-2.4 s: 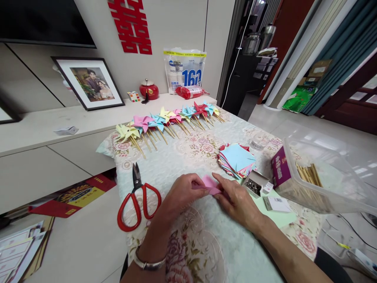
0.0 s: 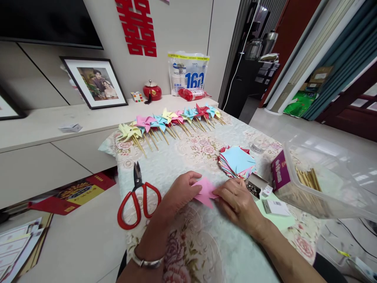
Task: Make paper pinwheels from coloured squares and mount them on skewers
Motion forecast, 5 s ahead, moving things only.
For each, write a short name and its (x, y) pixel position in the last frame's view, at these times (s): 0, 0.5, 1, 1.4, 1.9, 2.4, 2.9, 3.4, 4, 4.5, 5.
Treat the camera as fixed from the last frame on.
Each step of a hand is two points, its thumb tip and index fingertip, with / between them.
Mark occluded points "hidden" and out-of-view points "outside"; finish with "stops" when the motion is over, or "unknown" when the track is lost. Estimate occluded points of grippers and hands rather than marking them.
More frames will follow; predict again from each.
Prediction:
left hand: (203, 189)/(204, 178) (183, 206)/(200, 191) (195, 191)/(199, 187) (202, 194)/(203, 192) (201, 189)/(196, 197) (199, 187)/(194, 191) (197, 187)/(191, 192) (195, 187)/(190, 188) (178, 185)/(185, 183) (183, 198)/(188, 189) (192, 195)/(191, 188)
right hand: (220, 195)/(214, 195) (213, 197)/(208, 182) (216, 192)/(213, 178) (218, 192)/(214, 178) (213, 193)/(211, 175) (213, 192)/(211, 176) (213, 192)/(210, 176) (215, 193)/(208, 182) (211, 201)/(203, 200) stops

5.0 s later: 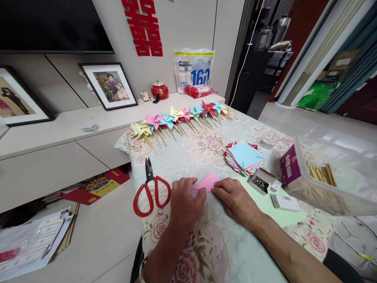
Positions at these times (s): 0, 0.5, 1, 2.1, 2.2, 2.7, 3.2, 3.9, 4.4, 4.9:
pink paper square: (208, 183) (215, 184) (217, 179) (221, 183) (220, 184) (225, 189) (225, 188) (224, 189) (222, 184) (221, 181)
left hand: (199, 188)/(199, 181) (202, 189)/(202, 188) (213, 181)/(211, 177) (225, 183)/(222, 184) (224, 183)/(221, 185) (225, 184)/(224, 188) (225, 187)/(221, 185) (224, 187)/(218, 184) (221, 185)/(216, 182) (218, 182)/(212, 179)
right hand: (219, 194)/(210, 192) (229, 180)/(224, 169) (225, 188)/(227, 158) (223, 185)/(225, 166) (223, 186)/(224, 167) (225, 182)/(224, 171) (225, 182)/(225, 170) (224, 183)/(223, 168) (221, 188)/(223, 165) (219, 190)/(226, 162)

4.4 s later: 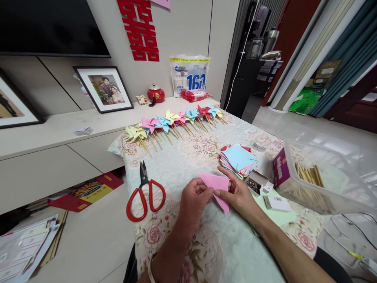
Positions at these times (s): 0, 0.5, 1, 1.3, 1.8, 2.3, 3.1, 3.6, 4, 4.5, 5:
right hand: (215, 191)/(217, 168) (213, 193)/(220, 164) (213, 193)/(219, 164) (212, 192)/(220, 164) (218, 185)/(222, 164) (218, 186)/(219, 168) (219, 191)/(212, 187) (220, 188)/(217, 188) (221, 185)/(222, 190) (220, 185)/(222, 191) (218, 188)/(219, 169)

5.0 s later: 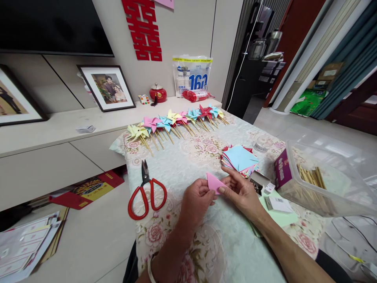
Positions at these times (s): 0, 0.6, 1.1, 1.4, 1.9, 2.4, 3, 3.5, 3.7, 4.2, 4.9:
pink paper square: (214, 184) (219, 181) (219, 180) (219, 180) (221, 179) (219, 179) (220, 181) (219, 181) (219, 180) (222, 196) (226, 206)
left hand: (216, 191)/(214, 187) (218, 190)/(214, 193) (217, 189)/(214, 193) (217, 189)/(214, 192) (219, 188)/(215, 191) (218, 187)/(214, 191) (217, 188)/(214, 192) (218, 189)/(213, 193) (217, 189)/(213, 193) (218, 191)/(213, 197) (220, 199)/(216, 202)
right hand: (220, 188)/(221, 169) (220, 188)/(220, 169) (220, 188)/(219, 169) (220, 188)/(219, 169) (220, 187)/(219, 171) (218, 186)/(217, 169) (218, 185)/(217, 168) (219, 188)/(217, 169) (219, 188)/(217, 169) (218, 189)/(218, 188) (221, 186)/(225, 192)

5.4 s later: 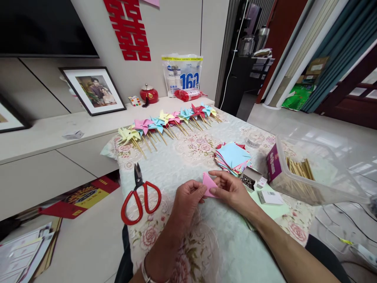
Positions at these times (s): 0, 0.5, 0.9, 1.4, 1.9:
pink paper square: (209, 185) (207, 183) (193, 227) (162, 280) outside
red-handled scissors: (140, 193) (140, 193) (140, 193) (139, 192) (200, 217)
left hand: (209, 186)/(206, 191) (207, 184)/(203, 184) (187, 221)/(184, 218) (151, 277)/(152, 264) outside/(146, 280)
right hand: (210, 188)/(209, 174) (209, 191)/(206, 173) (200, 195)/(194, 188) (145, 198)/(145, 193) (214, 219)/(210, 218)

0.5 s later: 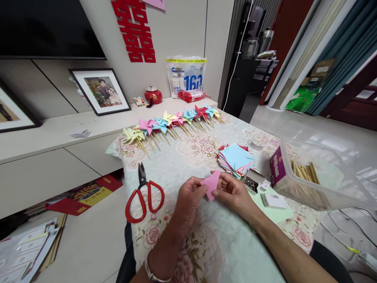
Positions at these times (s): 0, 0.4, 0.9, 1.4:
pink paper square: (211, 184) (198, 227) (167, 278) outside
red-handled scissors: (144, 192) (144, 192) (143, 191) (203, 218)
left hand: (211, 185)/(207, 185) (191, 221)/(188, 217) (157, 274)/(157, 262) outside/(151, 277)
right hand: (213, 192)/(210, 174) (204, 196)/(198, 188) (149, 197)/(150, 192) (217, 220)/(213, 219)

